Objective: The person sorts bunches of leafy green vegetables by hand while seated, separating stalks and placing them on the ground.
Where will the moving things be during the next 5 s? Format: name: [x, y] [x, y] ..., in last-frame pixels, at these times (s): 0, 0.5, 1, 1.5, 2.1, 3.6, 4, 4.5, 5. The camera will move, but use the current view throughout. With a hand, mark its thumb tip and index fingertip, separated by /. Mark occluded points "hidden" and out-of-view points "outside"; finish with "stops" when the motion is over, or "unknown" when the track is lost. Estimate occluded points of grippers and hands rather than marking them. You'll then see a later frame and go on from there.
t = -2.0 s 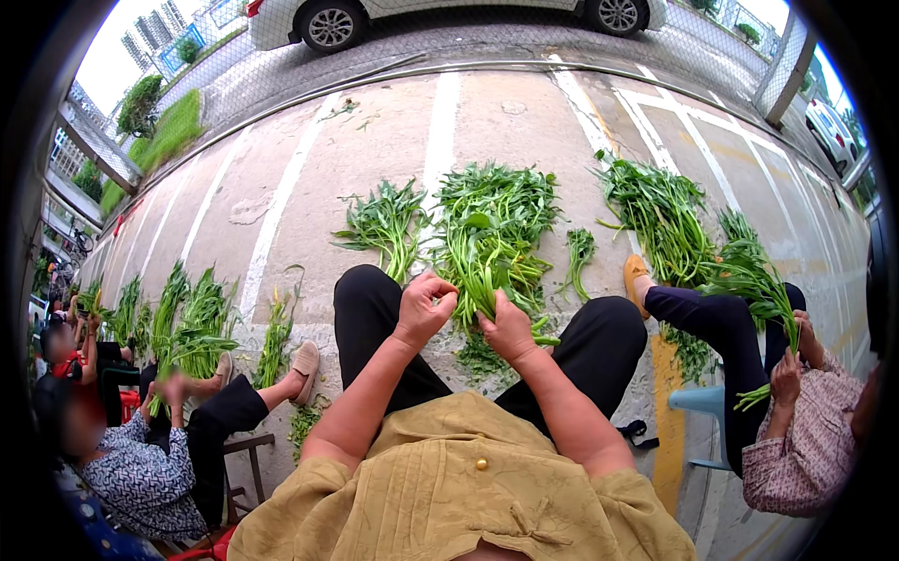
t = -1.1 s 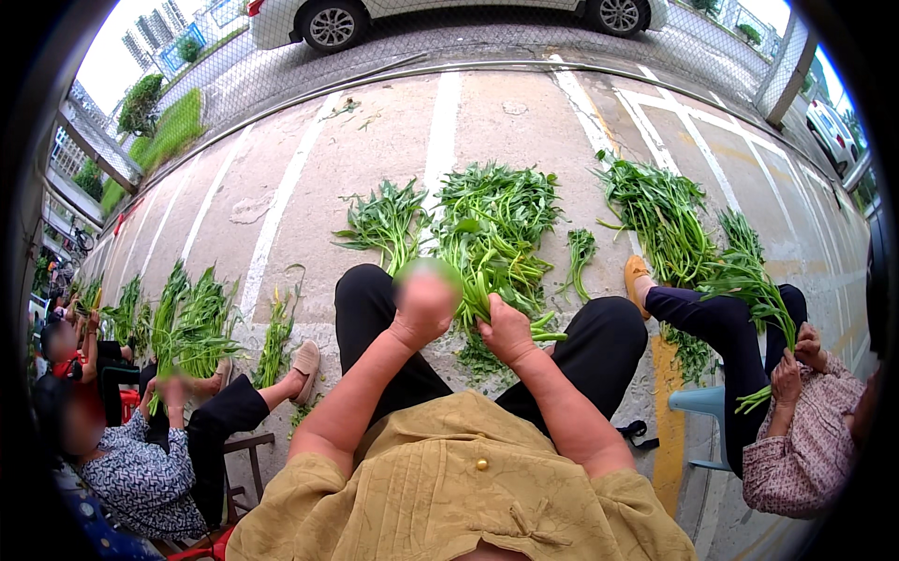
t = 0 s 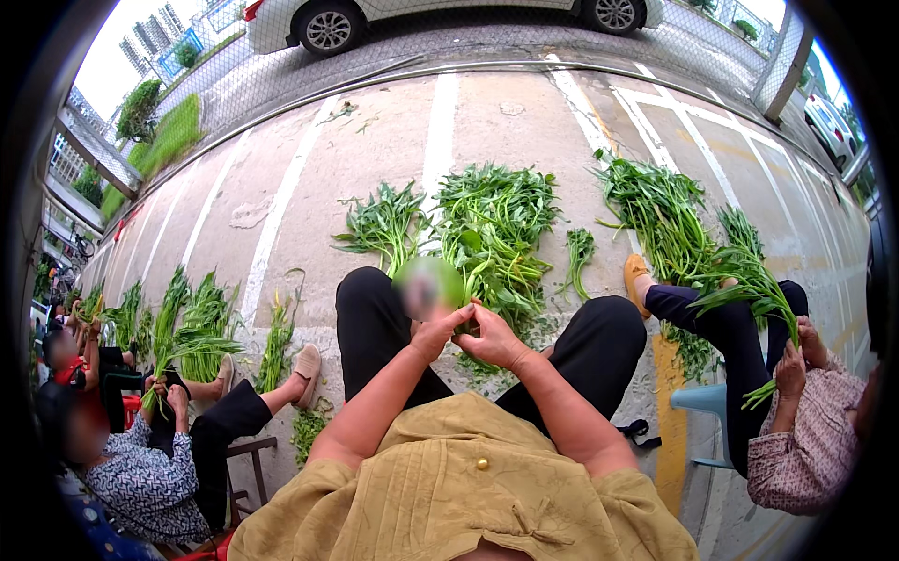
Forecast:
bunch of leafy green stalks: [449, 289] [465, 284] [467, 287] [470, 288] [461, 290] [473, 292] [462, 288] [453, 279] [454, 285]
left hand: [465, 306]/[468, 300] [469, 309]/[475, 312] [470, 312]/[475, 316] [473, 314]/[477, 319] [466, 312]/[469, 316] [479, 315]/[481, 319] [464, 308]/[468, 313] [463, 300]/[471, 297] [454, 311]/[467, 283]
right hand: [457, 338]/[460, 312] [503, 293]/[500, 279] [498, 298]/[496, 294] [504, 293]/[506, 290] [500, 297]/[500, 289] [507, 293]/[505, 296] [523, 287]/[522, 280] [453, 342]/[461, 315] [460, 333]/[460, 321]

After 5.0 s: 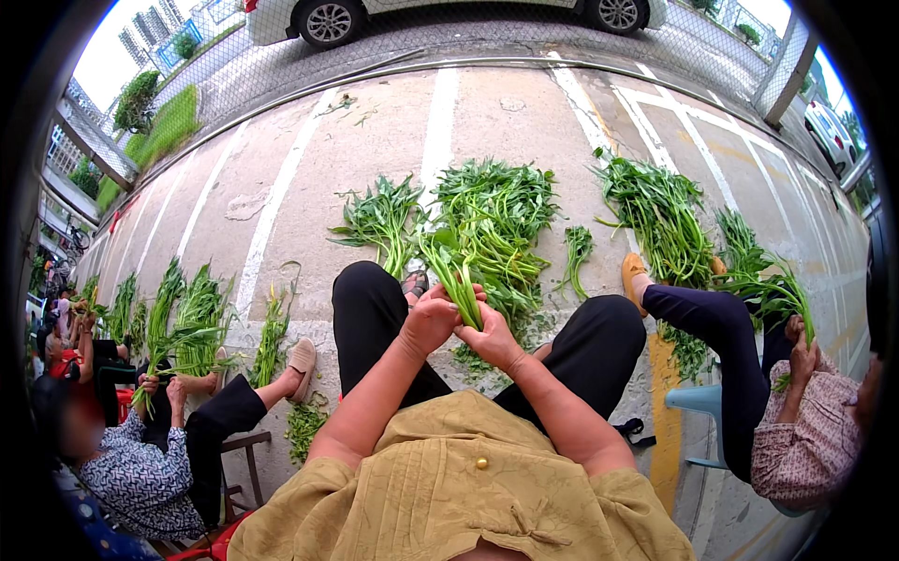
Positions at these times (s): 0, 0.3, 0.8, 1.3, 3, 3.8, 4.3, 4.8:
bunch of leafy green stalks: [454, 280] [457, 281] [474, 277] [476, 275] [478, 275] [488, 270] [467, 274] [465, 279]
left hand: [454, 306]/[467, 279] [455, 294]/[462, 278] [449, 291]/[453, 283] [444, 292]/[445, 289] [454, 290]/[456, 287] [442, 280]/[443, 267] [483, 300]/[490, 294] [478, 303]/[480, 306]
right hand: [459, 328]/[460, 317] [459, 326]/[459, 318] [471, 313]/[474, 304] [475, 311]/[480, 301] [476, 310]/[482, 299] [478, 305]/[482, 296] [458, 325]/[466, 297] [494, 296]/[497, 291]

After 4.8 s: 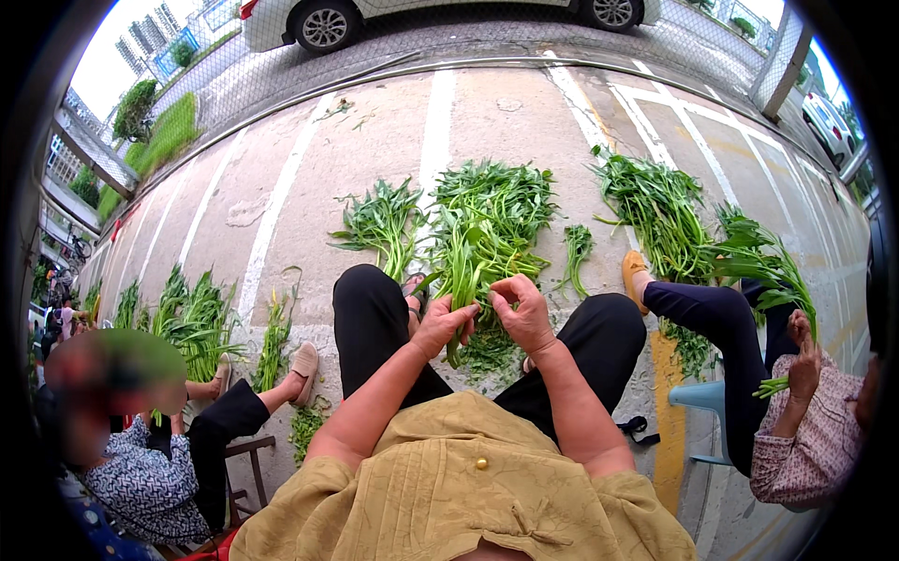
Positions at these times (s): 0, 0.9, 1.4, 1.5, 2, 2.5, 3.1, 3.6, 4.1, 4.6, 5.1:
bunch of leafy green stalks: [462, 280] [478, 286] [475, 287] [466, 284] [472, 286] [473, 283] [479, 286] [465, 281] [470, 285] [474, 286] [478, 283]
left hand: [476, 305]/[478, 308] [486, 320]/[481, 325] [485, 316]/[482, 321] [477, 312]/[474, 318] [479, 315]/[475, 320] [481, 315]/[478, 321] [485, 319]/[482, 322] [476, 310]/[473, 314] [480, 317]/[479, 318] [479, 322]/[479, 324] [483, 314]/[481, 318]
right hand: [491, 297]/[495, 292] [493, 299]/[492, 294] [541, 271]/[536, 268] [547, 272]/[542, 267] [492, 295]/[492, 289] [487, 302]/[489, 298] [491, 302]/[496, 298] [545, 279]/[541, 275] [484, 303]/[486, 292] [482, 309]/[487, 307] [484, 300]/[489, 298]

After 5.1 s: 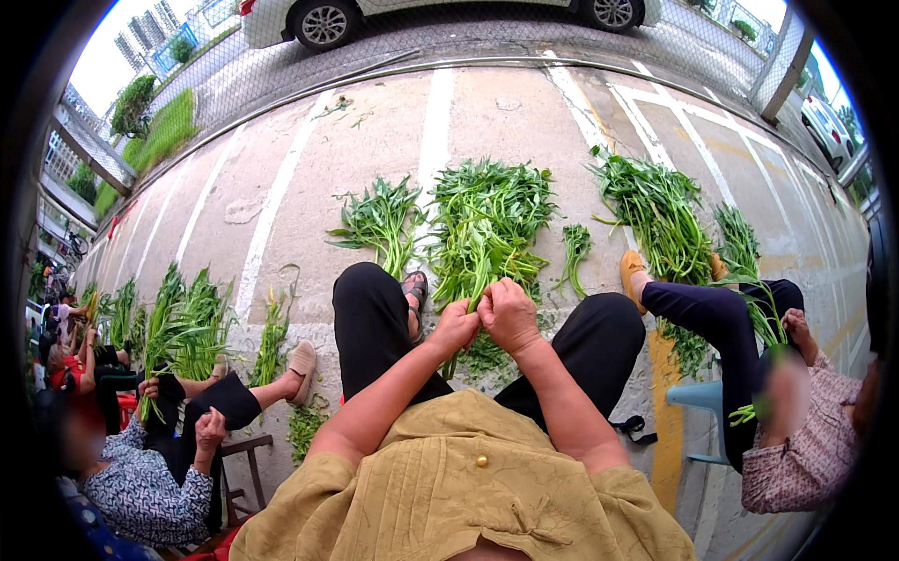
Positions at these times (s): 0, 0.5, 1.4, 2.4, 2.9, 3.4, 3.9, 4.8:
bunch of leafy green stalks: [479, 282] [462, 280] [454, 271] [487, 269] [480, 272] [490, 271] [479, 274] [479, 274]
left hand: [484, 313]/[482, 318] [474, 307]/[474, 312] [472, 287]/[479, 284] [459, 288]/[460, 281] [462, 290]/[464, 286] [440, 278]/[443, 276] [466, 293]/[469, 281] [459, 289]/[462, 285]
right hand: [486, 299]/[491, 297] [565, 263]/[566, 268] [469, 314]/[466, 298] [490, 297]/[488, 296] [485, 301]/[485, 301] [491, 296]/[492, 301] [488, 302]/[491, 309] [479, 304]/[478, 298]

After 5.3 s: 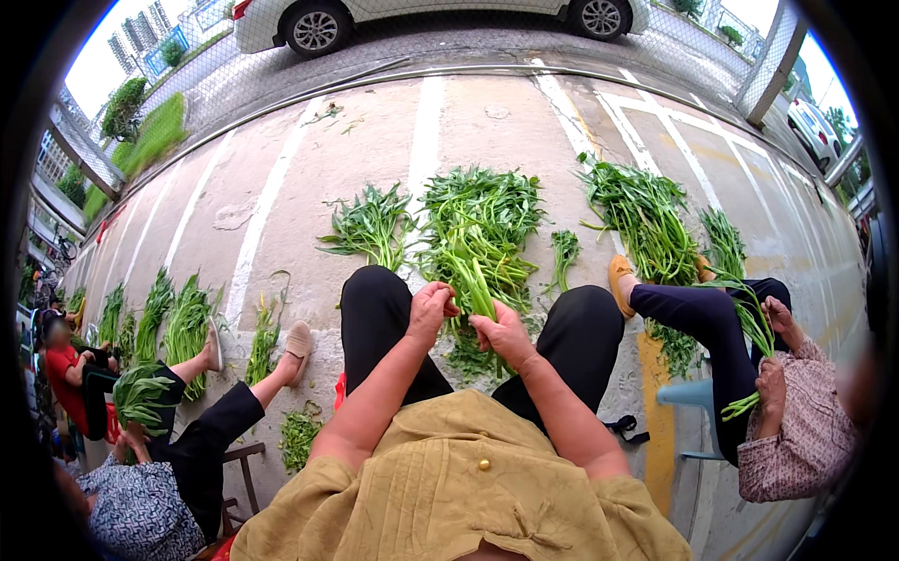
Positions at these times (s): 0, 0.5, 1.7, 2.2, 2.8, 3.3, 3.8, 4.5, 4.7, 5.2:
bunch of leafy green stalks: [475, 286] [479, 281] [486, 272] [460, 277] [452, 278] [461, 280] [469, 284] [448, 279] [456, 280] [469, 281]
left hand: [445, 289]/[453, 291] [447, 304]/[451, 293] [439, 297]/[442, 289] [468, 302]/[468, 306] [452, 297]/[453, 298] [460, 304]/[459, 305] [465, 306]/[465, 308] [443, 294]/[442, 300] [453, 298]/[452, 304] [464, 304]/[462, 308]

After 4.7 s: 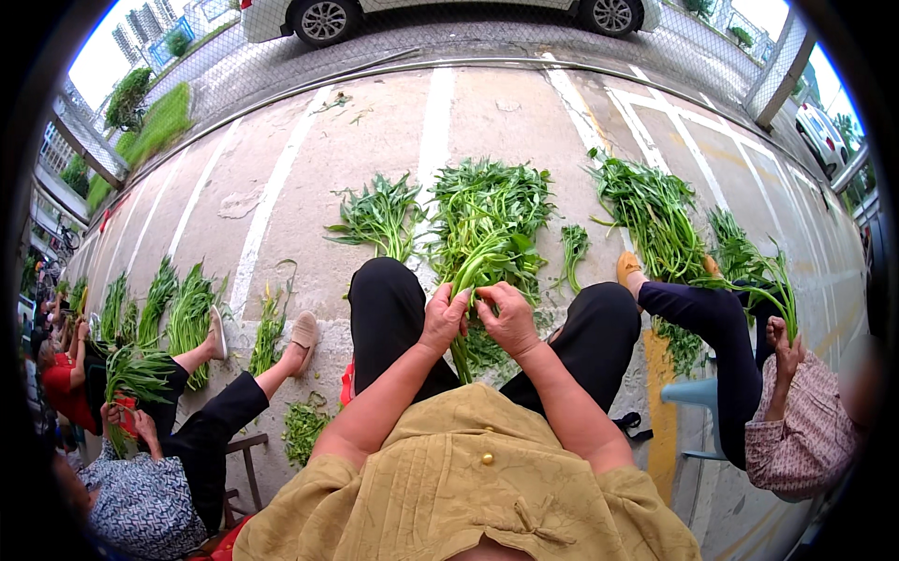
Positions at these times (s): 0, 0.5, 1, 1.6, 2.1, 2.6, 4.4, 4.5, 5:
bunch of leafy green stalks: [471, 272] [483, 274] [483, 275] [480, 274] [451, 263] [456, 266] [491, 279] [491, 280] [477, 284]
left hand: [466, 290]/[465, 296] [477, 297]/[475, 300] [477, 299]/[475, 304] [474, 295]/[472, 302] [449, 279]/[454, 283] [463, 284]/[465, 284] [469, 290]/[463, 300] [474, 294]/[469, 305] [474, 297]/[480, 301]
right hand: [482, 303]/[483, 295] [485, 304]/[488, 299] [483, 309]/[489, 309] [504, 290]/[508, 292] [466, 325]/[479, 295] [476, 323]/[477, 301] [493, 316]/[490, 310] [494, 315]/[491, 309] [492, 323]/[483, 309]

